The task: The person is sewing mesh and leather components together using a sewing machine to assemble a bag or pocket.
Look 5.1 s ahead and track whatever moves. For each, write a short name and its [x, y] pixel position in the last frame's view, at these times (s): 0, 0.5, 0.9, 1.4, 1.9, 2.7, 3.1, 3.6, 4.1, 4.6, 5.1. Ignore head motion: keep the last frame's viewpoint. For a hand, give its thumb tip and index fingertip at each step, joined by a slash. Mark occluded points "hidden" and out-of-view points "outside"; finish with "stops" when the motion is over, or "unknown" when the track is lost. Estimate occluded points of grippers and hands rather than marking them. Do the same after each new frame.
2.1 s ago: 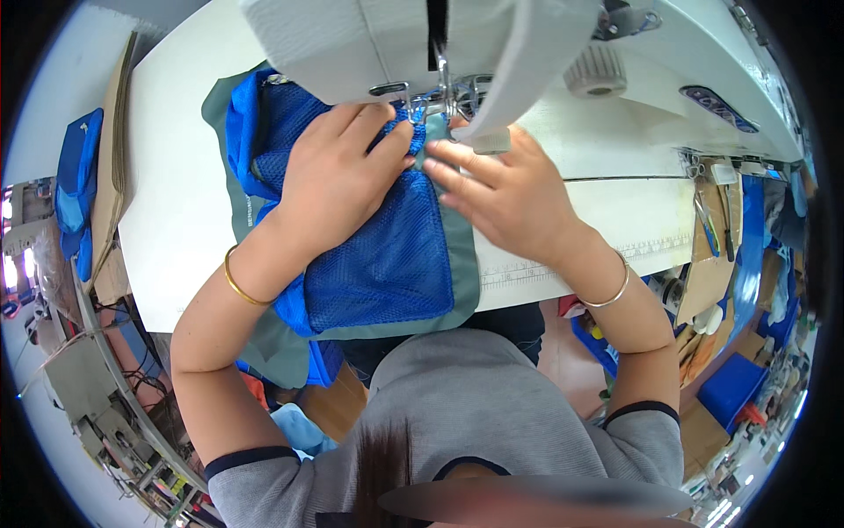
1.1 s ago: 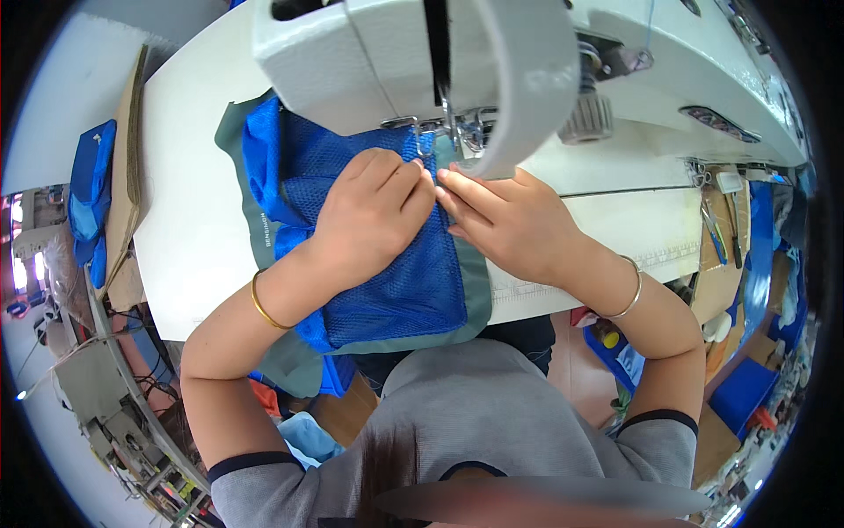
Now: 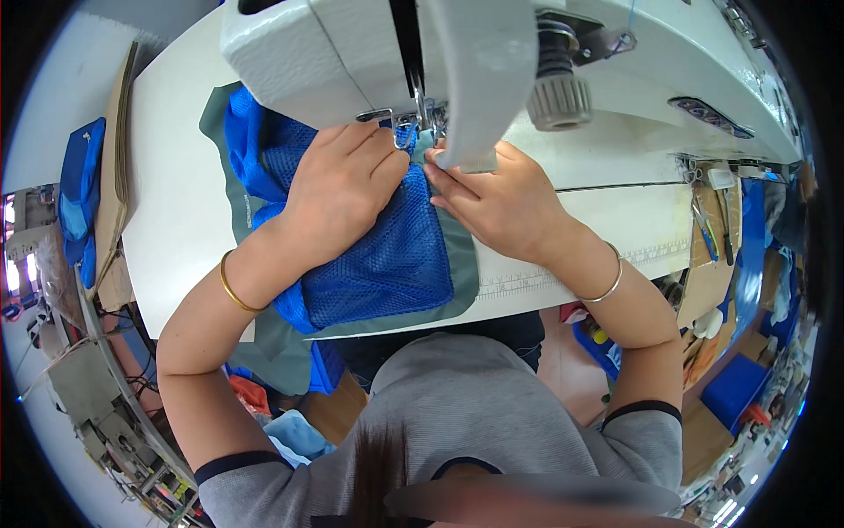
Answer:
grey-green leather panel with blue mesh pockets: [351, 214] [353, 213] [358, 220] [353, 213] [349, 199] [348, 190] [349, 188] [353, 188] [419, 208] [434, 202] [436, 203]
left hand: [386, 180]/[397, 157] [390, 185]/[400, 162] [390, 187]/[410, 163] [399, 189]/[403, 175] [395, 173]/[397, 159] [395, 163]/[395, 150] [393, 156]/[395, 141] [388, 138]/[385, 129] [387, 179]/[401, 143] [368, 168]/[386, 139] [387, 141]/[383, 128]
right hand: [441, 205]/[436, 181] [441, 206]/[433, 183] [436, 198]/[433, 186] [442, 203]/[431, 182] [448, 183]/[435, 168] [439, 165]/[422, 156] [441, 166]/[425, 154] [346, 315]/[344, 263] [501, 250]/[515, 239] [417, 158]/[440, 183] [412, 164]/[421, 184]

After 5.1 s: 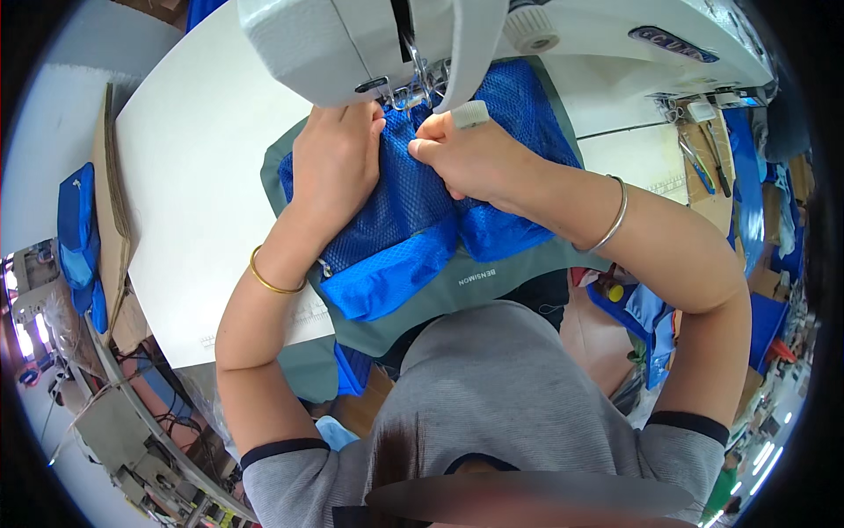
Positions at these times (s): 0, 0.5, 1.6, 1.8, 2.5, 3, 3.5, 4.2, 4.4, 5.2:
left hand: [378, 128]/[372, 116] [379, 145]/[396, 124] [377, 149]/[398, 121] [399, 204]/[419, 157] [417, 269]/[428, 235] [413, 280]/[428, 242] [410, 214]/[421, 170] [408, 226]/[425, 172] [410, 225]/[426, 173] [398, 171]/[418, 143]
right hand: [406, 144]/[418, 162] [401, 151]/[415, 165] [438, 221]/[442, 172] [467, 255]/[463, 202] [467, 256]/[467, 201] [426, 215]/[432, 204] [421, 211]/[439, 232] [454, 236]/[441, 200] [453, 228]/[443, 194] [443, 266]/[439, 242]

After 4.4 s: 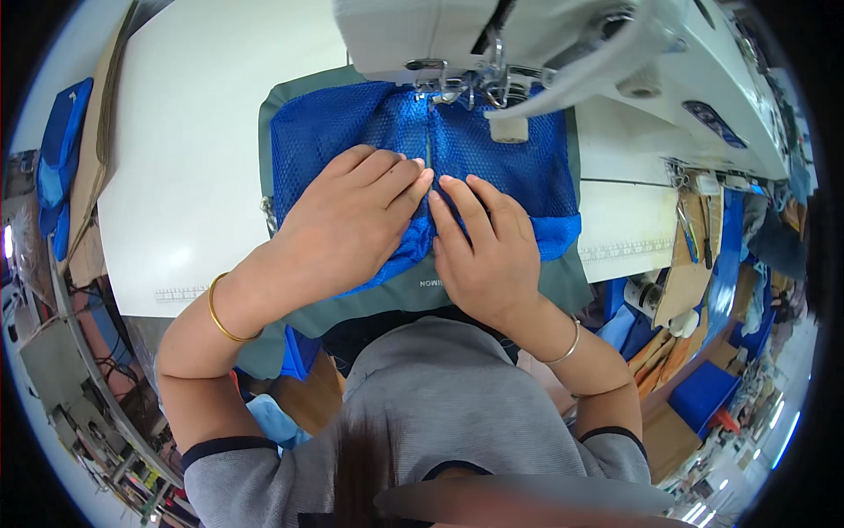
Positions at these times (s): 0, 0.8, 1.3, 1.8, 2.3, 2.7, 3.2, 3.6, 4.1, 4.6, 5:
grey-green leather panel with blue mesh pockets: [430, 178] [426, 187] [422, 187] [425, 181] [430, 169] [432, 163] [429, 125] [429, 101] [427, 100] [419, 119] [429, 166]
left hand: [399, 221]/[429, 173] [402, 163]/[429, 140] [402, 158]/[403, 133] [410, 172]/[420, 134] [393, 253]/[412, 222] [396, 251]/[416, 220] [401, 201]/[426, 166] [393, 171]/[421, 137] [379, 165]/[415, 128] [389, 179]/[404, 158] [405, 210]/[409, 175]
right hand: [441, 234]/[440, 197] [422, 270]/[423, 245] [421, 272]/[424, 249] [425, 262]/[428, 237] [436, 245]/[432, 214] [451, 243]/[445, 212] [455, 197]/[444, 171] [456, 163]/[448, 148] [445, 161]/[437, 135] [438, 188]/[433, 165] [441, 242]/[443, 205]

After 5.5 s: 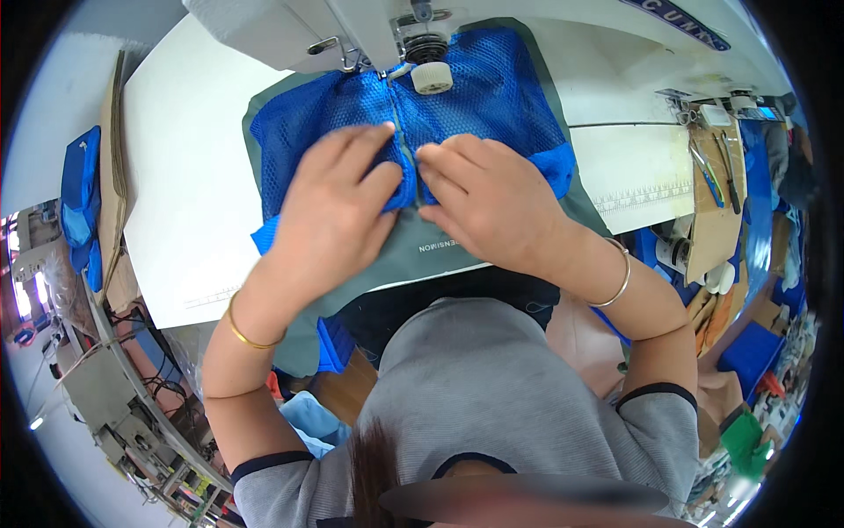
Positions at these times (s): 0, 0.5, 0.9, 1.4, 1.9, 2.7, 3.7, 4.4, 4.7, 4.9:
grey-green leather panel with blue mesh pockets: [405, 145] [410, 123] [408, 116] [405, 119] [403, 115] [400, 117] [408, 111] [400, 97] [393, 98] [392, 98]
left hand: [380, 201]/[386, 167] [385, 170]/[401, 114] [387, 150]/[392, 106] [384, 150]/[389, 108] [368, 174]/[374, 127] [374, 174]/[386, 136] [385, 163]/[393, 115] [342, 175]/[339, 148] [354, 170]/[357, 146] [361, 165]/[369, 137]
right hand: [433, 213]/[421, 166] [430, 156]/[425, 115] [432, 149]/[435, 121] [425, 151]/[427, 125] [427, 148]/[417, 117] [410, 141]/[400, 154] [443, 181]/[421, 147] [426, 150]/[418, 124] stops

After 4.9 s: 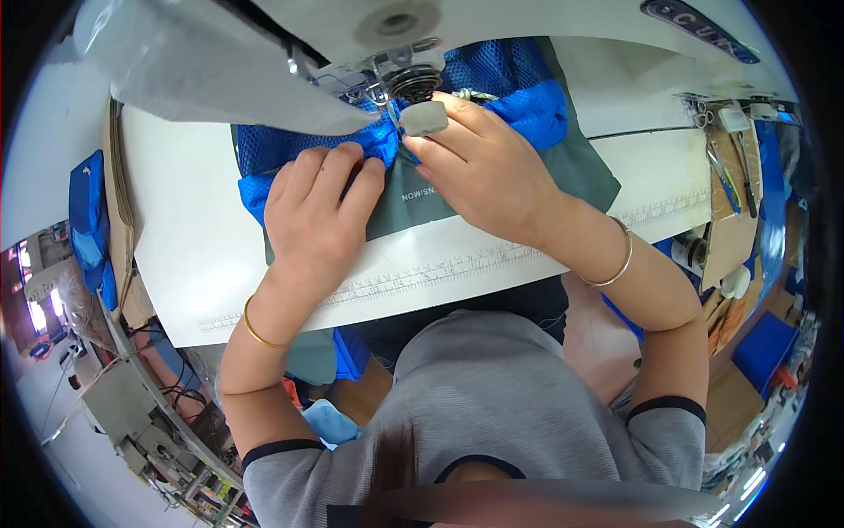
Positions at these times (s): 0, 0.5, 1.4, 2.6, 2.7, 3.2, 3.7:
left hand: [364, 188]/[370, 160] [337, 185]/[341, 157] [375, 185]/[379, 170] [400, 186]/[394, 186] stops
right hand: [428, 167]/[414, 139] [420, 162]/[405, 134] [430, 167]/[416, 145] [434, 162]/[431, 150] stops

